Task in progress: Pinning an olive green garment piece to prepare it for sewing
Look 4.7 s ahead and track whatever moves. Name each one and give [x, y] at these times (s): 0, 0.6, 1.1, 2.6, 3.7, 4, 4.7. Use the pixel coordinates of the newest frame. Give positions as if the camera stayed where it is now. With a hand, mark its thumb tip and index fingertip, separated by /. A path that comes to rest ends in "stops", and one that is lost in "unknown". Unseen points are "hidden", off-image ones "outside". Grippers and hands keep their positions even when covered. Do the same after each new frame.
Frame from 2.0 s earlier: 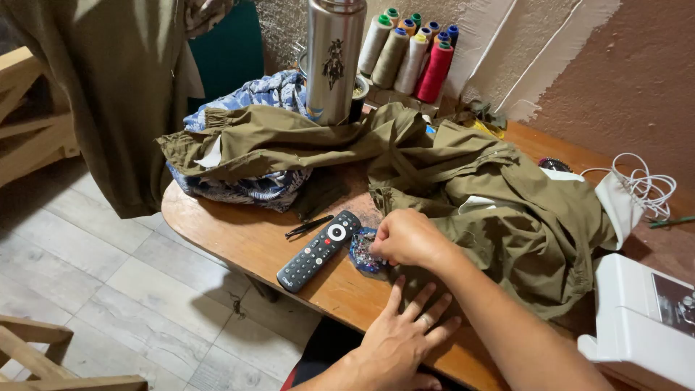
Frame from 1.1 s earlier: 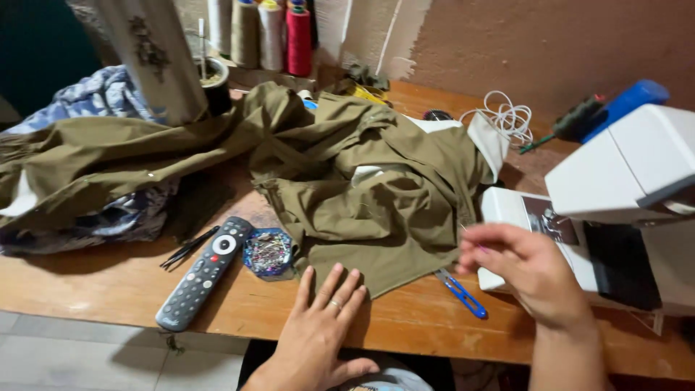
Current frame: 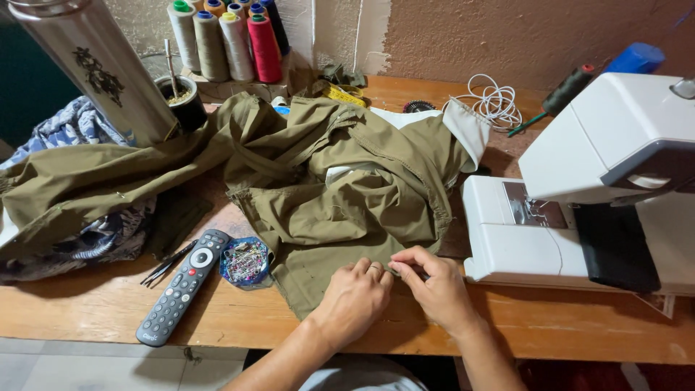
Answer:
left hand: [385, 285]/[384, 278] [380, 271]/[377, 274] [375, 275]/[375, 278] [375, 275]/[372, 270] [375, 275]/[371, 270] [378, 281]/[371, 275] [367, 362]/[381, 296]
right hand: [394, 266]/[393, 260] [392, 264]/[386, 260] [401, 271]/[395, 265] [391, 263]/[388, 257] [393, 274]/[389, 268] [395, 277]/[390, 270] [357, 260]/[359, 237]

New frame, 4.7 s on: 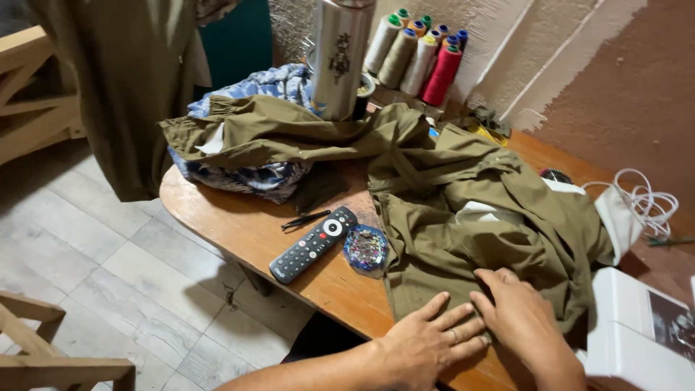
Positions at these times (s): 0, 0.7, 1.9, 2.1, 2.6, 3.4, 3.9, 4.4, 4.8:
sewing pin: hidden hidden hidden hidden [517, 331] [508, 331] [504, 338] stops
left hand: outside/[488, 340] [453, 364]/[483, 334] [393, 304]/[395, 294] [410, 308]/[410, 304] outside/[494, 327] outside/[505, 329] outside/[502, 331] outside/[500, 331] outside/[502, 326]
right hand: [475, 294]/[479, 274] [374, 243]/[381, 244] [525, 374]/[514, 367] [505, 360]/[504, 358] [520, 331]/[538, 322] [520, 333]/[509, 327] [509, 340]/[516, 343] [513, 340]/[520, 345] [517, 336]/[520, 341]

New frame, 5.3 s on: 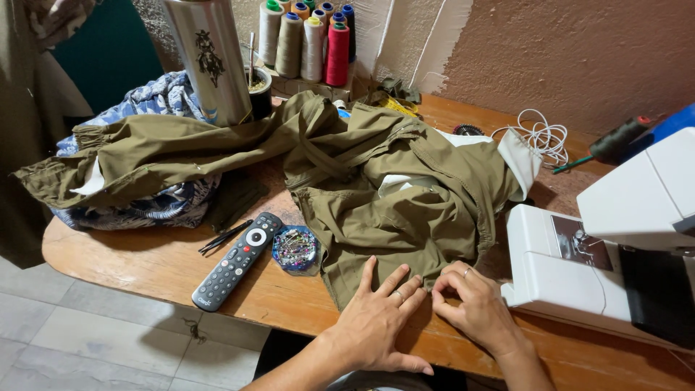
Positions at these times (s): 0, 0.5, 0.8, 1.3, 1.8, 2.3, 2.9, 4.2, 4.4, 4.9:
sewing pin: [432, 293] [433, 287] [433, 285] [432, 288] [431, 295] [439, 303] [445, 290] [419, 286] stops
left hand: [431, 375]/[426, 287] [432, 370]/[422, 280] [432, 366]/[421, 281] [431, 369]/[426, 282] [432, 370]/[421, 281] [432, 371]/[419, 280] [438, 375]/[440, 284] outside/[410, 299] outside/[409, 299] [411, 386]/[408, 298]
right hand: [438, 292]/[440, 291] [438, 293]/[442, 280] [438, 284]/[439, 282] [442, 293]/[438, 288] [437, 299]/[434, 292] [445, 303]/[444, 304] [453, 292]/[447, 285] [421, 292]/[425, 276] [419, 291]/[425, 284] [418, 293]/[424, 289]

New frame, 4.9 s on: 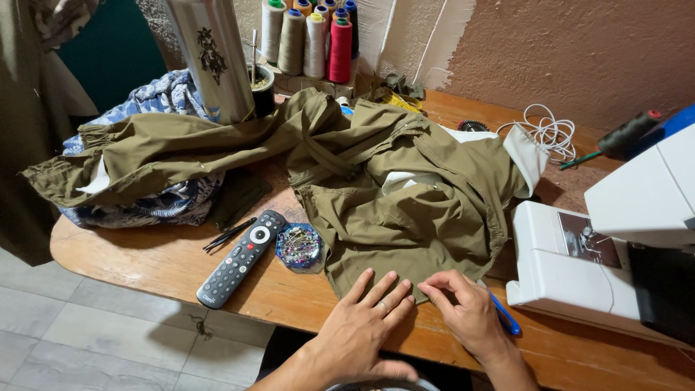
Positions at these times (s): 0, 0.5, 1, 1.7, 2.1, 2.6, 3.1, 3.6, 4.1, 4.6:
sewing pin: [420, 286] [425, 282] [423, 284] [424, 282] [428, 283] [431, 303] [431, 307] [428, 301] [427, 283] [425, 277]
left hand: [416, 382]/[412, 295] [414, 312]/[414, 304] [413, 312]/[413, 303] [424, 296]/[417, 293] [417, 290]/[411, 297] [418, 294]/[411, 298] [421, 293]/[411, 300] [418, 294]/[411, 298] [416, 289]/[411, 293] [422, 281]/[409, 286]
right hand: [422, 290]/[429, 286] [430, 285]/[427, 278] [428, 288]/[426, 279] [430, 283]/[426, 275] [433, 285]/[429, 280] [432, 308]/[435, 306] [435, 314]/[437, 314] [433, 307]/[434, 304] [431, 286]/[431, 284] [432, 278]/[430, 273]

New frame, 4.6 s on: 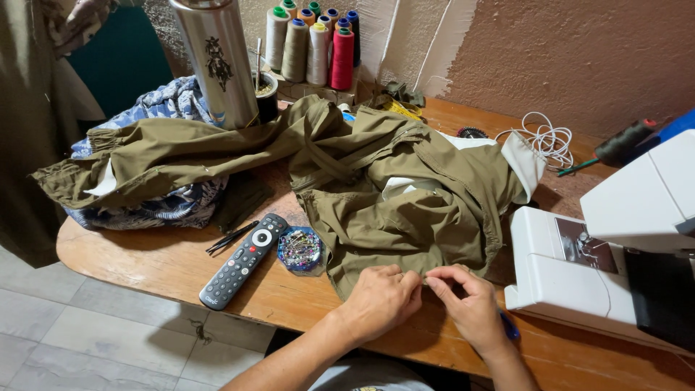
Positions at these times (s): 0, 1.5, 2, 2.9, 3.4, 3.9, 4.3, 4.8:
sewing pin: [424, 280] [425, 307] [428, 306] [425, 304] [424, 301] [424, 305] [424, 307] hidden
right hand: [430, 282]/[428, 276] [430, 312]/[424, 302] [429, 309]/[435, 312] [425, 306]/[429, 306] [437, 311]/[431, 301] [435, 315]/[424, 308] [431, 314]/[433, 309] [426, 315]/[427, 294]

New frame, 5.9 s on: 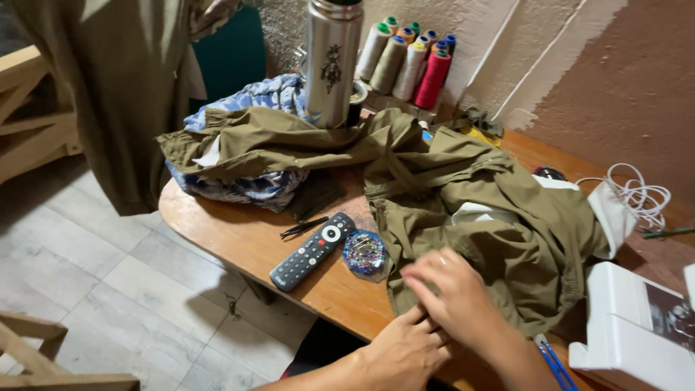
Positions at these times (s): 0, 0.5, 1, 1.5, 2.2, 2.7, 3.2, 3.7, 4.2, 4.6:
sewing pin: hidden hidden hidden hidden hidden hidden [356, 240] [356, 236] [420, 234] [528, 324]
left hand: [438, 369]/[457, 345] [379, 336]/[361, 319] [369, 309]/[354, 310] [368, 307]/[353, 311] [375, 304]/[364, 291] [373, 304]/[365, 290] [372, 304]/[364, 290] [373, 303]/[365, 292] [376, 301]/[368, 291] [399, 311]/[398, 306]
right hand: [407, 284]/[403, 277] [366, 255]/[369, 265] [361, 257]/[365, 263] [363, 255]/[364, 258] [357, 237]/[359, 238] [356, 244]/[361, 247] [359, 243]/[358, 246] [361, 239]/[357, 236] [429, 236]/[427, 234] [541, 323]/[540, 316]

